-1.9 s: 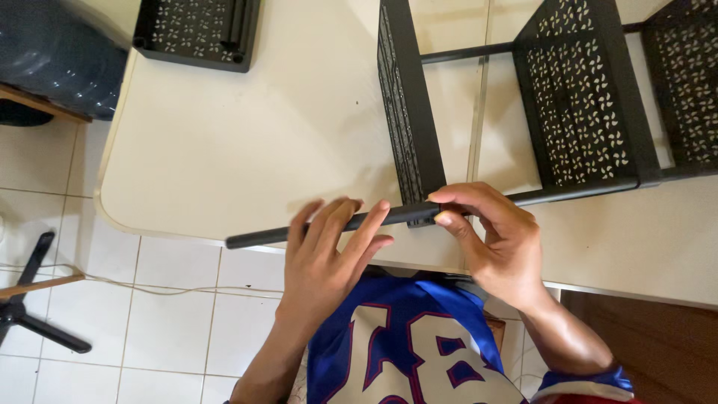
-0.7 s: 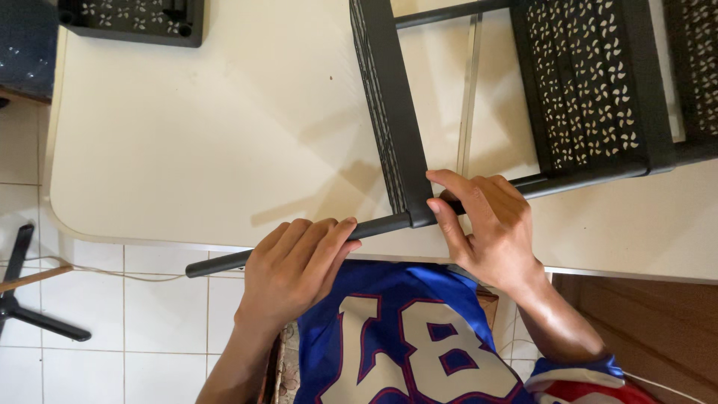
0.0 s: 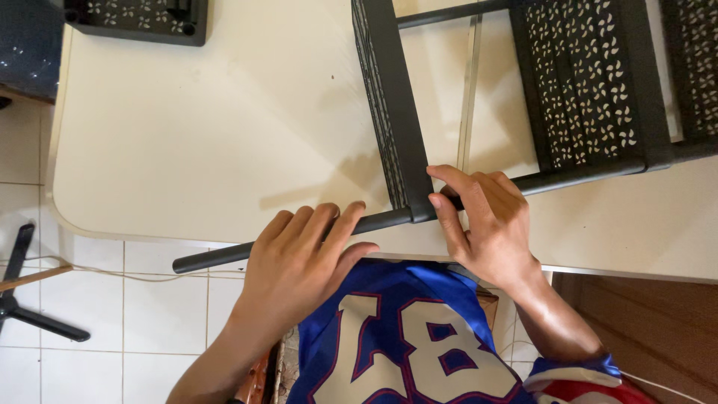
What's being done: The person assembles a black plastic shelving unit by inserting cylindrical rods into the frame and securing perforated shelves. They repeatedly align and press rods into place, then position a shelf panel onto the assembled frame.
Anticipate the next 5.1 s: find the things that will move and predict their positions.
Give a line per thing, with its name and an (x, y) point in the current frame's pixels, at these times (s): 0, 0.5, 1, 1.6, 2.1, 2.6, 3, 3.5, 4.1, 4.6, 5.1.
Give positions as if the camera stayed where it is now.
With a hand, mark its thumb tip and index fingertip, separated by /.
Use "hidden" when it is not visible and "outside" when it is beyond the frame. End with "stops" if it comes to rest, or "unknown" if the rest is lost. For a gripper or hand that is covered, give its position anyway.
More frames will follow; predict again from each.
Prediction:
left hand: (367, 247)/(353, 207) (366, 234)/(357, 212) (349, 226)/(342, 208) (331, 221)/(329, 234) (360, 228)/(343, 208) (363, 233)/(345, 227) (352, 231)/(336, 203) (363, 231)/(347, 205) (361, 228)/(337, 228) (368, 222)/(337, 204) (372, 227)/(339, 231)

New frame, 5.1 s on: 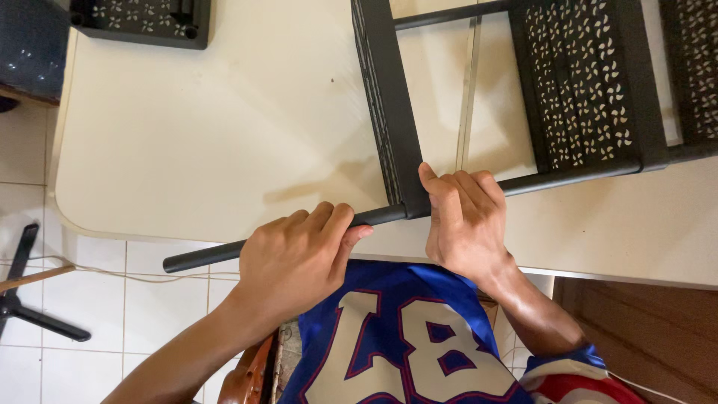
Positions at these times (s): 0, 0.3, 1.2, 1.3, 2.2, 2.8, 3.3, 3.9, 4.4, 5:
left hand: (366, 228)/(334, 231) (365, 227)/(337, 217) (361, 231)/(326, 236) (362, 228)/(327, 234) (355, 230)/(329, 222) (350, 228)/(319, 203) (353, 228)/(326, 222) (345, 235)/(318, 212) (347, 227)/(323, 221) (346, 230)/(317, 208)

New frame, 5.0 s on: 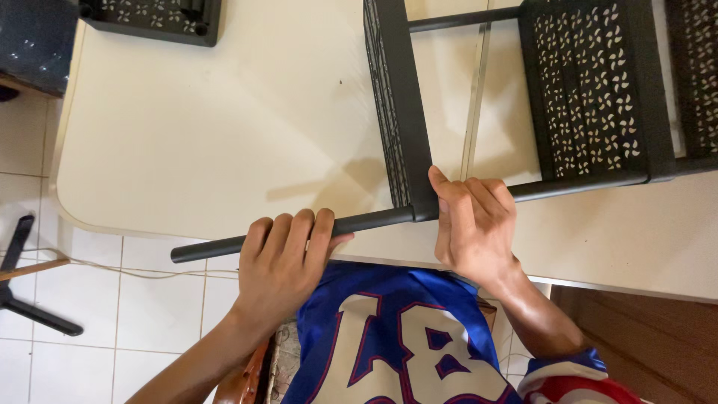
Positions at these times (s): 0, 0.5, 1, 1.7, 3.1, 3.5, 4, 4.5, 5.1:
left hand: (353, 229)/(324, 207) (351, 233)/(314, 233) (369, 227)/(349, 200) (380, 225)/(353, 226) (381, 218)/(364, 198) (378, 229)/(364, 213) (379, 230)/(361, 200) (376, 228)/(351, 216) (379, 219)/(347, 230)

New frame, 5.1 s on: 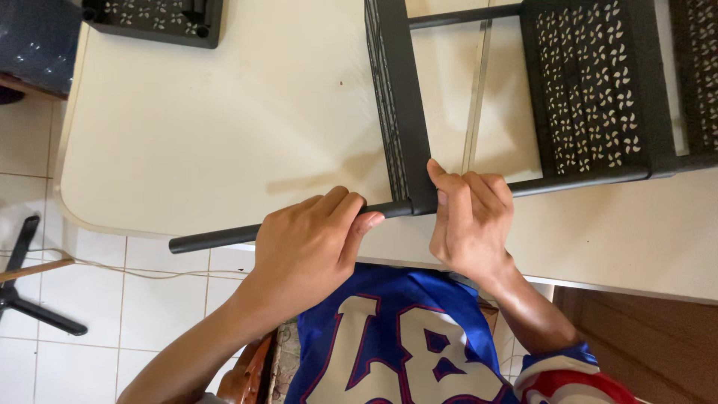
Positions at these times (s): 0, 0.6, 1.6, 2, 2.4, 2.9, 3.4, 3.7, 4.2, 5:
black plastic shelving unit: (579, 85) (575, 82) (568, 55) stops
black cylindrical rod: (292, 227) (288, 222) (284, 213) stops
black cylindrical rod: hidden hidden outside outside outside outside outside outside (299, 92) (332, 175)
left hand: (378, 216)/(345, 227) (317, 236)/(293, 206) (150, 49)/(127, 26) (191, 7)/outside (217, 2)/(200, 17) outside/(185, 19) (180, 62)/(181, 84) (213, 144)/(211, 158) (294, 284)/(286, 279) (351, 272)/(345, 262)
right hand: (444, 189)/(437, 171) (402, 204)/(400, 168) (234, 45)/outside (234, 25)/outside (249, 36)/outside (239, 38)/outside (212, 23)/(229, 11) (251, 40)/(277, 54) (294, 109)/(284, 94) (311, 182)/(306, 159)

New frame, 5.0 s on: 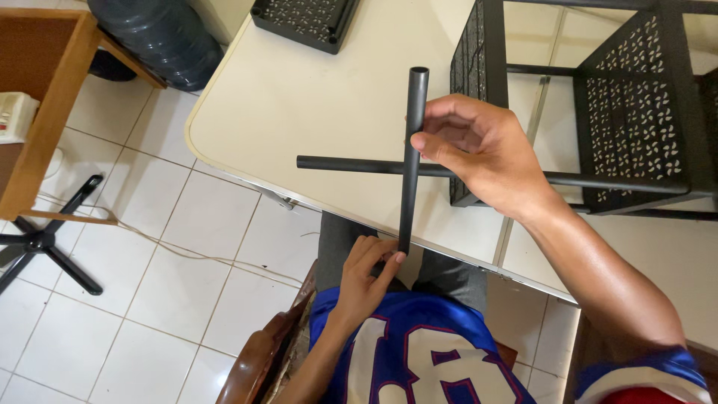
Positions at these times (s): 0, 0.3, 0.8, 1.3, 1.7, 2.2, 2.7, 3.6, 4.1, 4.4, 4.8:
black cylindrical rod: (411, 163) (410, 174) (407, 177) (427, 171) (424, 199) (418, 215) (393, 199) (425, 193) (428, 195) (441, 187) (413, 160)
left hand: (402, 254)/(398, 246) (404, 261)/(400, 255) (394, 258)/(391, 250) (354, 247)/(354, 241) (311, 223)/(313, 217) (309, 215)/(309, 205) (310, 168)/(304, 154) (450, 124)/(430, 122) (453, 136)/(438, 126) (467, 191)/(470, 174) (442, 160)/(437, 158)
right hand: (418, 142)/(416, 126) (413, 146)/(410, 124) (413, 133)/(410, 104) (480, 126)/(485, 90) (525, 191)/(528, 163) (521, 227)/(524, 203) (481, 243)/(485, 224) (408, 273)/(421, 266) (411, 272)/(425, 261) (423, 274)/(436, 252) (503, 153)/(513, 148)

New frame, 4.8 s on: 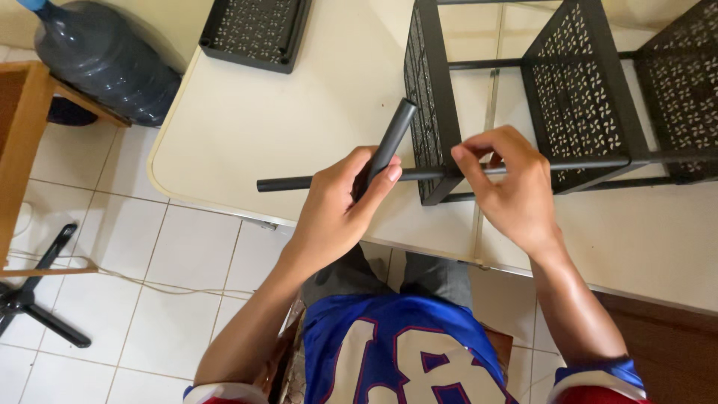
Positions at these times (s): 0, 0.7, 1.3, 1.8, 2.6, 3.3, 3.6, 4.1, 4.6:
black plastic shelving unit: (574, 99) (567, 90) (572, 91) (585, 89) (592, 112) (600, 124) (606, 115) (601, 86) (608, 78)
black cylindrical rod: (351, 180) (345, 183) (349, 196) (335, 207) (335, 205) (379, 201) stops
black cylindrical rod: (374, 172) (361, 188) (364, 200) (351, 213) (345, 204) (344, 222) (342, 214) (334, 176) (327, 158)
left hand: (397, 170)/(394, 168) (401, 185)/(376, 168) (400, 202)/(366, 201) (380, 210)/(356, 204) (371, 196)/(357, 200) (384, 212)/(370, 197) (387, 208)/(374, 186) (386, 173)/(364, 154) (396, 165)/(368, 135)
right hand: (458, 154)/(467, 148) (433, 116)/(432, 111) (439, 127)/(443, 119) (425, 161)/(428, 149) (420, 199)/(421, 189) (427, 201)/(435, 188) (449, 198)/(461, 186) (483, 144)/(500, 123) (483, 139)/(496, 117)

